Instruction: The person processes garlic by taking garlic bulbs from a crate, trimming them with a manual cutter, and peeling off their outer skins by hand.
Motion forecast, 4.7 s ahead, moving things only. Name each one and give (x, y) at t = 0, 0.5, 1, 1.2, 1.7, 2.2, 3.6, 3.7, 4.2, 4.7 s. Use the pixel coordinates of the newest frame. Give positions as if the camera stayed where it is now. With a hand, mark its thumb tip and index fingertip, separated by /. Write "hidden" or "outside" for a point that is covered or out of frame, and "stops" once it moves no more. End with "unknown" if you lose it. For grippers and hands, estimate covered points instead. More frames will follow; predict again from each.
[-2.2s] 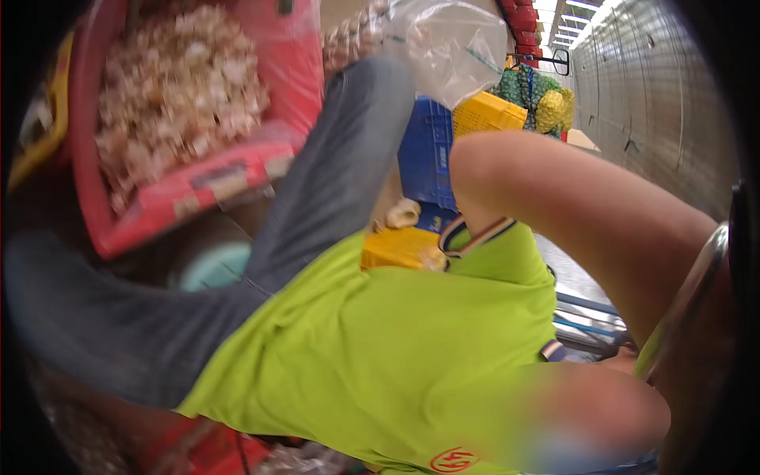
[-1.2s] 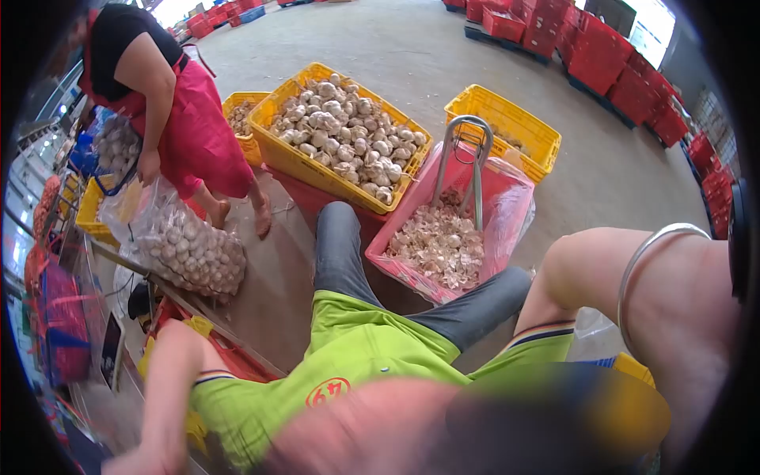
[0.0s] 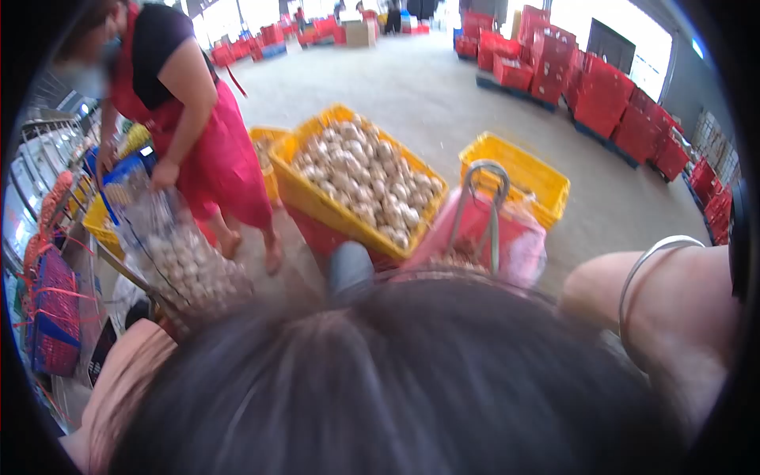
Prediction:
left hand: outside/(367, 458) (276, 326)/(279, 248) (259, 343)/(236, 280) (256, 345)/(270, 250) (287, 291)/(276, 192) (300, 312)/(303, 238) (366, 195)/(386, 160) (378, 191)/(398, 160) (398, 191)/(397, 175) (410, 233)/(415, 231)
right hand: (705, 232)/(680, 185) (628, 212)/(608, 182) (620, 227)/(604, 198) (630, 231)/(616, 203) (631, 249)/(619, 222) (634, 275)/(626, 248) (528, 285)/(525, 270) (526, 290)/(524, 274) (548, 249)/(548, 238) (486, 252)/(497, 243)

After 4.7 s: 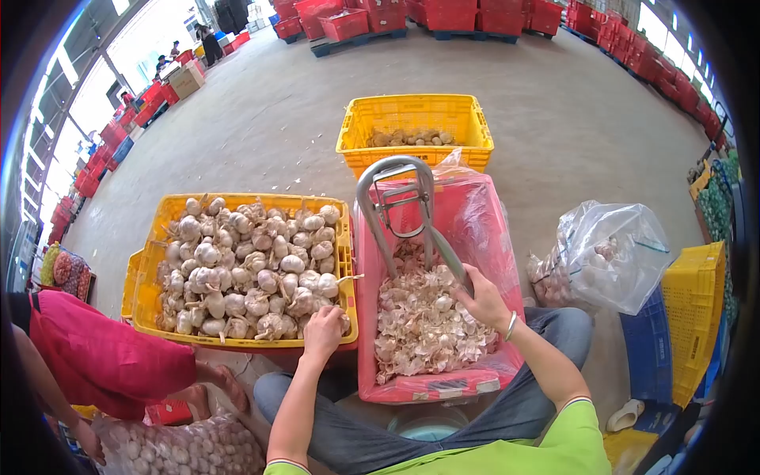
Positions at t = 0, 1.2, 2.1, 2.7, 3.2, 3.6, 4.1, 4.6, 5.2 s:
garlic bulb: (337, 322) (411, 250) (405, 252) (416, 257) (405, 259) (406, 254) (408, 250) (412, 248) (414, 247)
left hand: (340, 320)/(344, 313) (400, 252)/(412, 247) (409, 255)/(406, 243) (406, 252)/(413, 251) (383, 247)/(412, 249) (390, 251)/(406, 244) (401, 255)/(408, 244) (404, 251)/(409, 246) (403, 249)/(412, 245)
right hand: (456, 293)/(463, 268) (465, 292)/(470, 289) (461, 291)/(470, 285) (456, 276)/(463, 274) (462, 297)/(474, 287) (461, 296)/(470, 288) (462, 289)/(471, 290) stops

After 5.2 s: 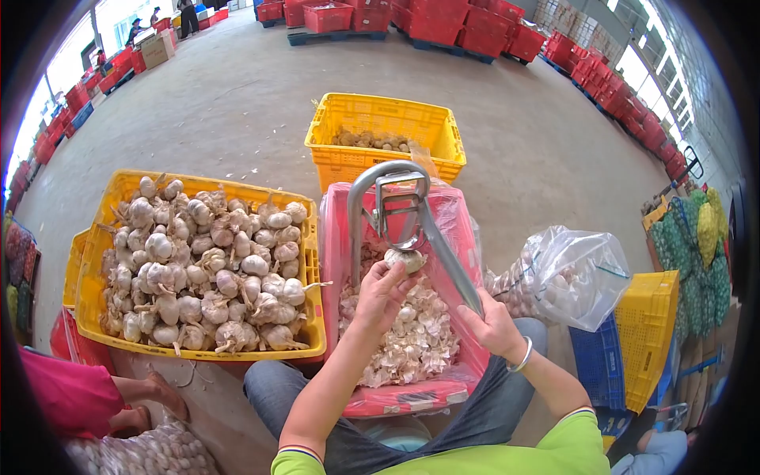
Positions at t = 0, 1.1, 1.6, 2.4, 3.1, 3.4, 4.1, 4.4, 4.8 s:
garlic bulb: (405, 260) (405, 303) (403, 325) (399, 322) (387, 317) (400, 326) stops
metal garlic cutter lever handle: (454, 268) (440, 278) stops
left hand: (396, 262)/(403, 258) (400, 313)/(398, 284) (402, 333)/(400, 317) (392, 325)/(389, 312) (380, 317)/(381, 306) (391, 327)/(391, 319) (398, 333)/(395, 323) (392, 327)/(395, 318) (387, 326)/(398, 327)
right hand: (462, 310)/(469, 304) (425, 305)/(417, 294) (406, 322)/(405, 322) (405, 323)/(408, 319) (411, 315)/(413, 311) (409, 316)/(408, 320) (408, 322)/(409, 323) (413, 314)/(411, 313) (405, 319)/(395, 315)

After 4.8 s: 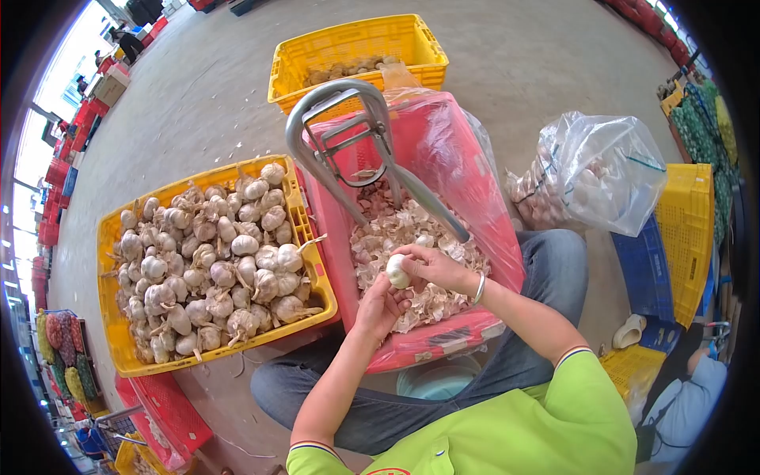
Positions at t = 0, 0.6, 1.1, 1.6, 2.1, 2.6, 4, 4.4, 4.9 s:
garlic bulb: (399, 271) (411, 271) (629, 169) hidden hidden hidden hidden hidden hidden
garlic bulb: (222, 273) (222, 273) (222, 273) (222, 273) (217, 272) (385, 239) (370, 207) (370, 215) (374, 212)
left hand: (388, 272)/(402, 269) (393, 270)/(402, 272) (402, 274)/(415, 278) (326, 293)/(320, 285) (231, 277)/(224, 255) (385, 217)/(393, 225) (388, 210)/(366, 197) (355, 205)/(373, 203) (349, 202)/(373, 192)
right hand: (402, 262)/(393, 257) (408, 265)/(401, 265) (623, 167)/(628, 157) (544, 213)/(540, 211) (458, 241)/(455, 215) (466, 265)/(476, 254) (451, 241)/(459, 231) (429, 230)/(439, 223) (464, 259)/(471, 251)

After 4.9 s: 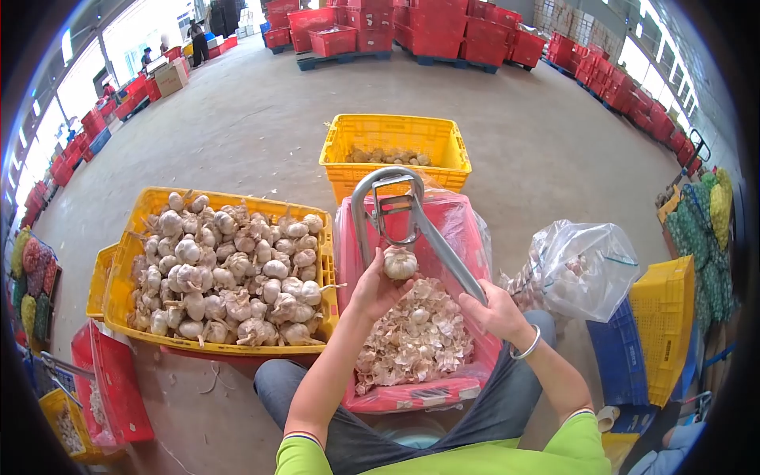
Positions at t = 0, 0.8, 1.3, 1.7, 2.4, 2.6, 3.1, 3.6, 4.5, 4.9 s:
garlic bulb: (400, 264) (400, 256) (402, 251) (403, 249) (415, 287) (415, 311) (404, 309) (413, 324) (406, 314) (406, 316)
left hand: (384, 252)/(402, 250) (395, 256)/(405, 249) (389, 253)/(406, 250) (392, 251)/(407, 249) (409, 297)/(406, 274) (412, 323)/(408, 302) (398, 318)/(394, 296) (405, 324)/(405, 313) (399, 318)/(396, 310) (397, 315)/(401, 311)
right hand: (463, 298)/(467, 298) (468, 289)/(470, 295) (464, 296)/(469, 299) (457, 298)/(462, 296) (443, 293)/(439, 285) (417, 306)/(407, 302) (420, 308)/(422, 308) (417, 308)/(411, 315) (409, 312)/(414, 318) (415, 311)/(420, 317)

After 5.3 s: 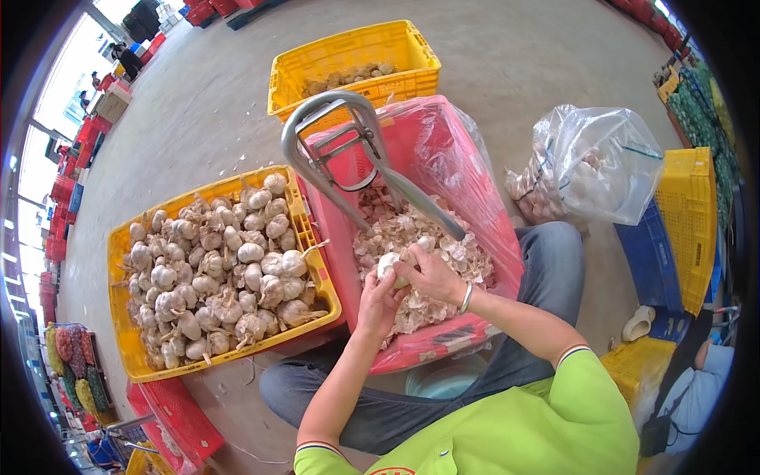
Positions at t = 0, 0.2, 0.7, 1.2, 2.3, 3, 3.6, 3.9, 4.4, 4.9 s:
garlic bulb: (392, 268) (401, 275) (400, 273) (401, 277) (386, 267) (398, 282) (413, 274) (411, 279) (410, 277) (412, 286)
left hand: (389, 271)/(391, 260) (400, 277)/(397, 263) (401, 278)/(397, 259) (403, 280)/(398, 263) (379, 267)/(385, 260) (398, 282)/(408, 286) (405, 276)/(405, 281) (400, 276)/(397, 281) (382, 263)/(375, 254) (396, 271)/(399, 275)
right hand: (399, 263)/(411, 264) (405, 257)/(416, 257) (399, 267)/(409, 267) (410, 264)/(418, 265) (412, 259)/(414, 253) (397, 271)/(396, 271) (409, 261)/(410, 261) (407, 265)/(413, 267) (411, 257)/(404, 268) (406, 263)/(403, 274)

